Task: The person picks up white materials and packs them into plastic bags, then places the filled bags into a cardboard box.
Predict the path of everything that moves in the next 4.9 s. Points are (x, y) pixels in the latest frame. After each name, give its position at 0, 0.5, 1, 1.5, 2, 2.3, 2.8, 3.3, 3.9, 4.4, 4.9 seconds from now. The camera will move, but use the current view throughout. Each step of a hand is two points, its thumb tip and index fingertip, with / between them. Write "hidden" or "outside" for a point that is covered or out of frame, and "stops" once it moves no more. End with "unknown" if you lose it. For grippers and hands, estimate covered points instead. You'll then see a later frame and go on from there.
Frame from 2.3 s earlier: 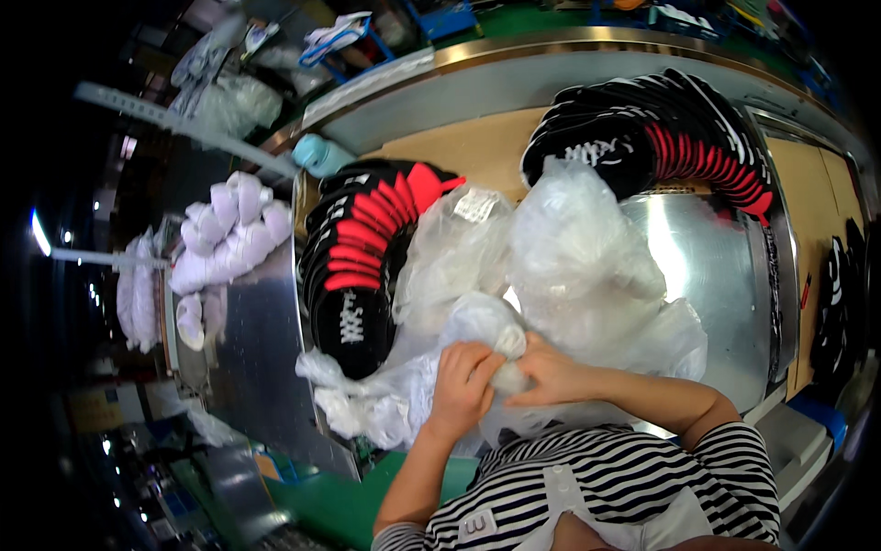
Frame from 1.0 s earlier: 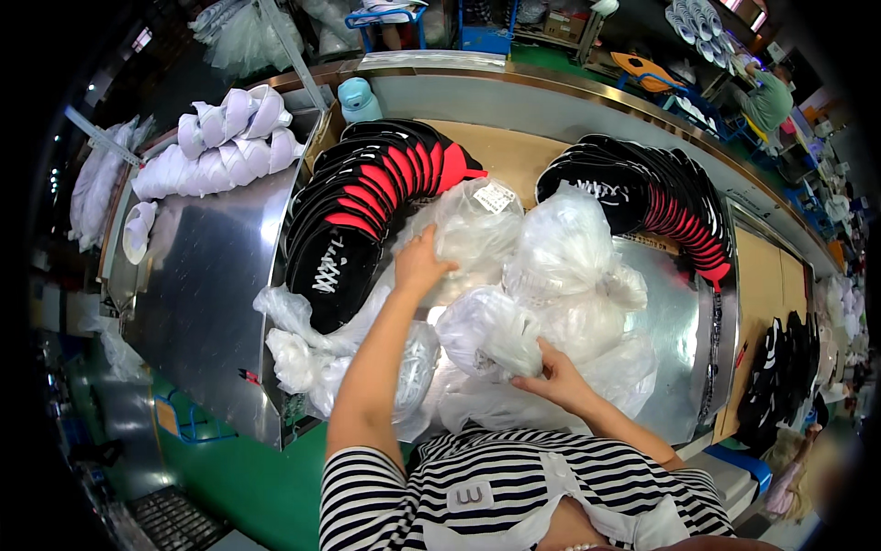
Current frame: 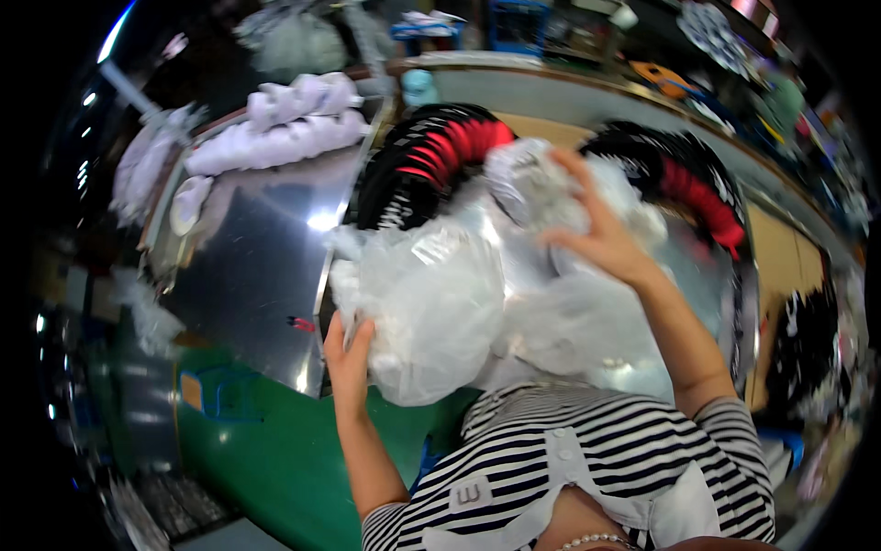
labelled loose plastic bag of white laces: (424, 310) (561, 330) (615, 318) (435, 229) (471, 226) stops
empty translucent plastic bag: (578, 328) (614, 326) (707, 301) (686, 292) (698, 271) stops
small labelled bag of white laces: (364, 297) (364, 297) (364, 297) (367, 301) (369, 306) (367, 307) (399, 325) (428, 317) (434, 342) (451, 315) (484, 324)
left hand: (368, 322)/(362, 304) (529, 356)/(502, 290) (539, 331)/(537, 293) (339, 135)/(367, 111) (373, 273)/(329, 249) (367, 313)/(351, 305) (364, 336)/(371, 317) (324, 304)/(342, 294) (321, 320)/(330, 326) (395, 288)/(419, 291) (426, 262)/(450, 270)
right hand: (538, 248)/(551, 161) (646, 337)/(659, 292) (732, 308)/(745, 291) (701, 280)/(698, 267) (752, 265)/(768, 258) (617, 311)/(614, 293) (439, 333)/(432, 298) (508, 332)/(494, 303) (552, 335)/(543, 308) (551, 375)/(535, 287) (496, 402)/(475, 344)

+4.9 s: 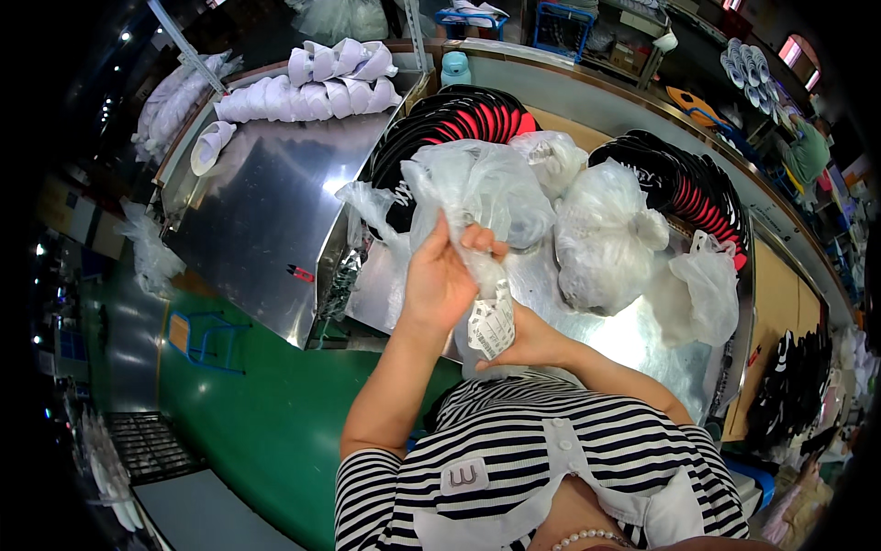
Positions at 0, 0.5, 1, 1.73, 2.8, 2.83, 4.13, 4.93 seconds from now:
labelled loose plastic bag of white laces: (498, 190) (498, 190) (498, 190) (498, 190) (498, 190) (498, 190) (454, 159) (448, 155)
empty translucent plastic bag: (698, 292) (698, 292) (698, 292) (698, 292) (698, 292) (698, 292) (698, 292) (693, 346)
small labelled bag of white laces: (485, 289) (535, 305) (547, 335) (539, 343) (551, 338) (550, 336) (567, 323) (529, 317)
left hand: (442, 214)/(463, 223) (464, 298)/(485, 292) (510, 324)/(508, 313) (548, 314)/(559, 305) (540, 345)/(551, 319) (538, 340)/(550, 316) (472, 167)/(477, 160) (469, 180)/(474, 175)
right hand: (482, 367)/(472, 307) (575, 303)/(563, 280) (602, 339)/(597, 318) (535, 371)/(510, 356) (556, 343)/(556, 324) (556, 344)/(555, 324) (578, 330)/(579, 304) (664, 338)/(692, 314)

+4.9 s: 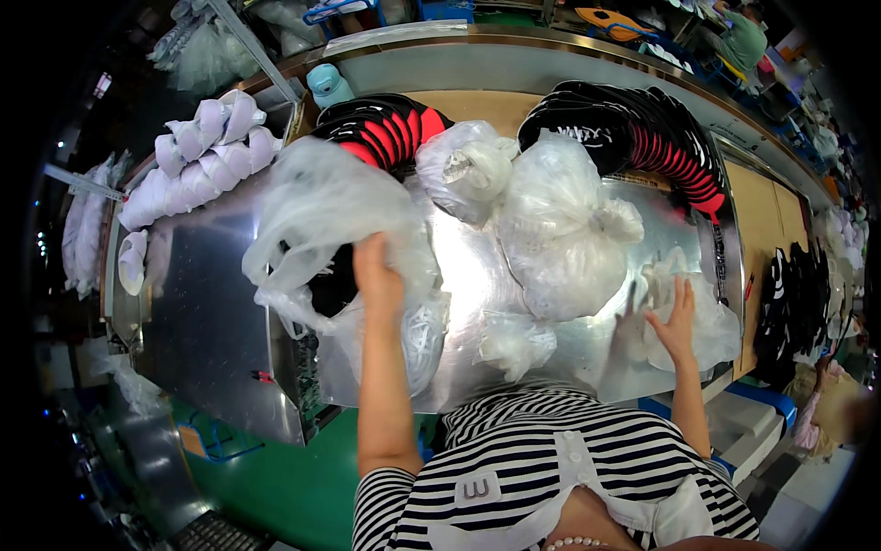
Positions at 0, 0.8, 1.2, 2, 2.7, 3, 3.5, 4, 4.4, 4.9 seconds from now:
labelled loose plastic bag of white laces: (344, 220) (508, 226) (532, 261) (547, 277) (602, 340) (641, 384) (651, 401) (671, 371) (597, 402) (663, 321)
empty translucent plastic bag: (686, 314) (614, 353) (586, 372) stops
left hand: (380, 239)/(385, 225) (540, 276)/(530, 237) (565, 328)/(574, 304) (540, 337)/(537, 293) (588, 347)/(600, 307) (646, 379)/(659, 348) (639, 399)/(644, 350) (633, 471)/(662, 448) (570, 431)/(584, 380) (607, 438)/(630, 393)
right hand: (653, 312)/(677, 280) (579, 330)/(579, 298) (578, 279)/(582, 273) (588, 258)/(585, 254) (658, 333)/(661, 306) (661, 347)/(668, 316) (610, 391)/(609, 357) (648, 349)/(642, 343) (621, 416)/(614, 390) (673, 290)/(680, 273)

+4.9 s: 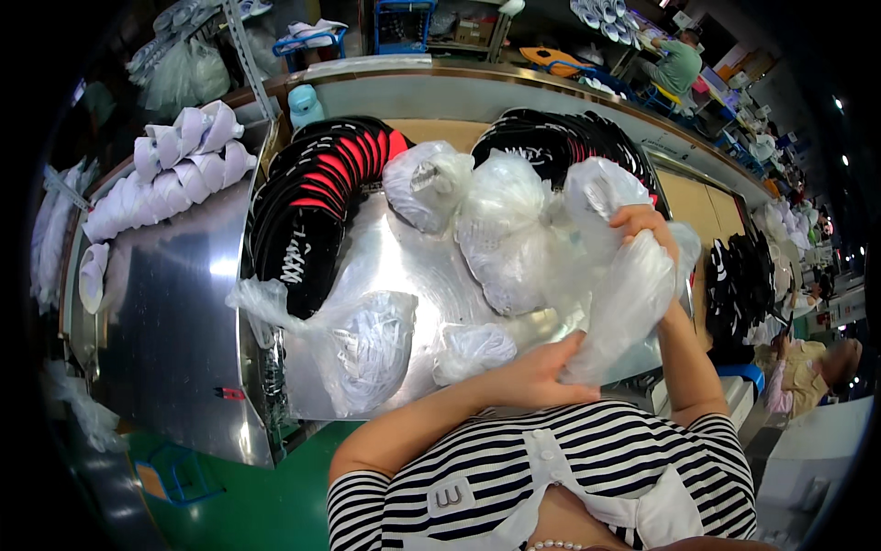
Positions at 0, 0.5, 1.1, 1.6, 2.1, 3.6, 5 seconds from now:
labelled loose plastic bag of white laces: (617, 255) (528, 358) (545, 293) (555, 286) (517, 274) (509, 297) (657, 257)
bag of white laces with long twisted handles: (369, 347) (369, 347) (369, 347) (369, 347) (369, 347) (369, 347) (398, 295)
left hand: (589, 392)/(600, 350) (546, 326)/(559, 318) (556, 306)/(566, 265) (572, 335)/(573, 295) (500, 266)/(507, 253) (478, 299)/(474, 280) (386, 310)/(368, 291)
right hand: (620, 244)/(623, 230) (587, 389)/(569, 384) (565, 295)/(567, 267) (585, 277)/(578, 258) (524, 299)/(514, 284) (524, 295)/(508, 290) (689, 251)/(679, 247)

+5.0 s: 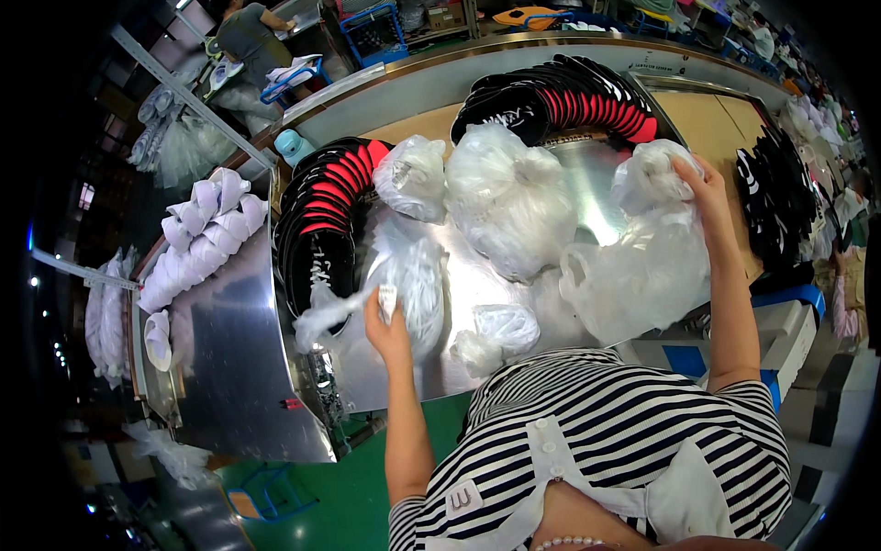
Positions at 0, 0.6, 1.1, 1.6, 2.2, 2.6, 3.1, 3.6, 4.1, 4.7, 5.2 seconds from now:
labelled loose plastic bag of white laces: (652, 179) (612, 185) stops
empty translucent plastic bag: (640, 275) (608, 279) (546, 295) (573, 306) (594, 286) (649, 281) (628, 268) (589, 243) (589, 243) (589, 243) (665, 249)
small labelled bag of white laces: (496, 337) (496, 337) (496, 337) (496, 337) (496, 337) (496, 337) (489, 305) (516, 277) (529, 282) (529, 283) (513, 289)
bag of white laces with long twisted handles: (406, 287) (419, 263) stops
left hand: (399, 303)/(380, 290) (511, 310)/(464, 265) (536, 294)/(538, 283) (592, 323)/(593, 317) (601, 331)/(605, 319) (473, 326)/(443, 291) (470, 306)/(477, 294) (490, 267)/(503, 261) (497, 269)/(515, 266) (498, 270)/(522, 268) (480, 284)/(503, 280)
right hand: (678, 162)/(670, 160) (689, 171)/(669, 165) (671, 219)/(675, 177) (645, 295)/(650, 275) (651, 240)/(640, 242) (720, 221)/(708, 227) (689, 217)/(687, 192) (544, 320)/(539, 276) (549, 312)/(547, 275) (556, 294)/(547, 278) (674, 256)/(677, 240)

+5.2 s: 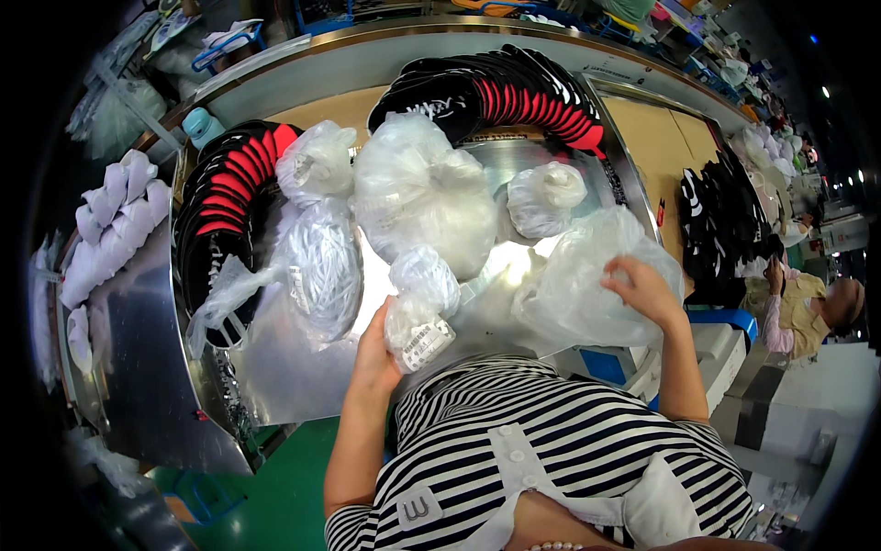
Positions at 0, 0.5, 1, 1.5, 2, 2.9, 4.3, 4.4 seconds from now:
labelled loose plastic bag of white laces: (545, 200) (548, 200) (588, 275) (493, 299) (482, 298) (475, 298) (319, 282) (302, 272)
empty translucent plastic bag: (599, 282) (585, 296) stops
left hand: (385, 300)/(412, 295) (386, 312)/(405, 308) (411, 337)/(394, 313) (486, 291)/(483, 283) (466, 289)/(474, 278) (467, 291)/(468, 273) (293, 311)/(297, 276) (278, 293)/(279, 259)
right hand: (606, 283)/(610, 264) (578, 187)/(581, 185) (638, 215)/(630, 210) (579, 222)/(561, 212) (497, 298)/(493, 256) (492, 297)/(487, 265) (562, 246)/(558, 212) (575, 238)/(578, 199)

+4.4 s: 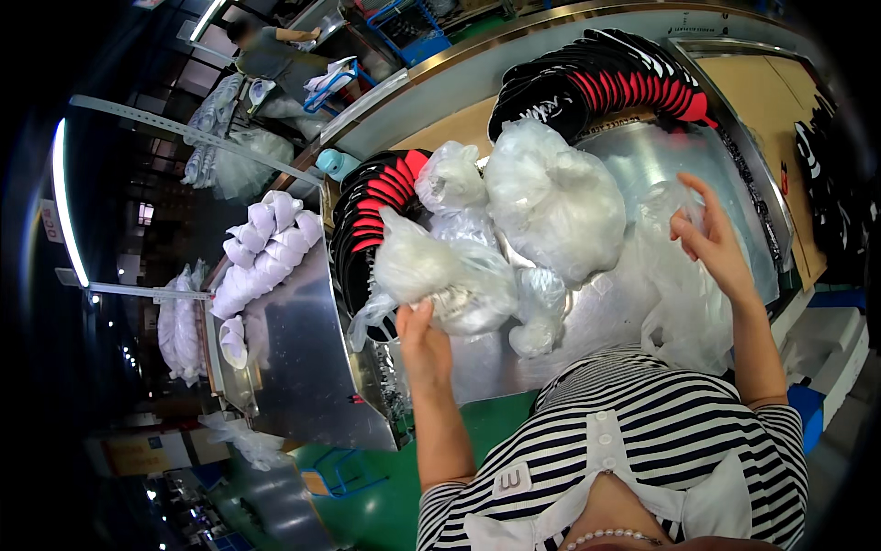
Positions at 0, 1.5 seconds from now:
labelled loose plastic bag of white laces: (443, 278) (665, 205)
empty translucent plastic bag: (684, 282) (734, 258)
left hand: (422, 297)/(422, 270) (659, 205)/(649, 184)
right hand: (679, 223)/(679, 181) (806, 222)/(789, 190)

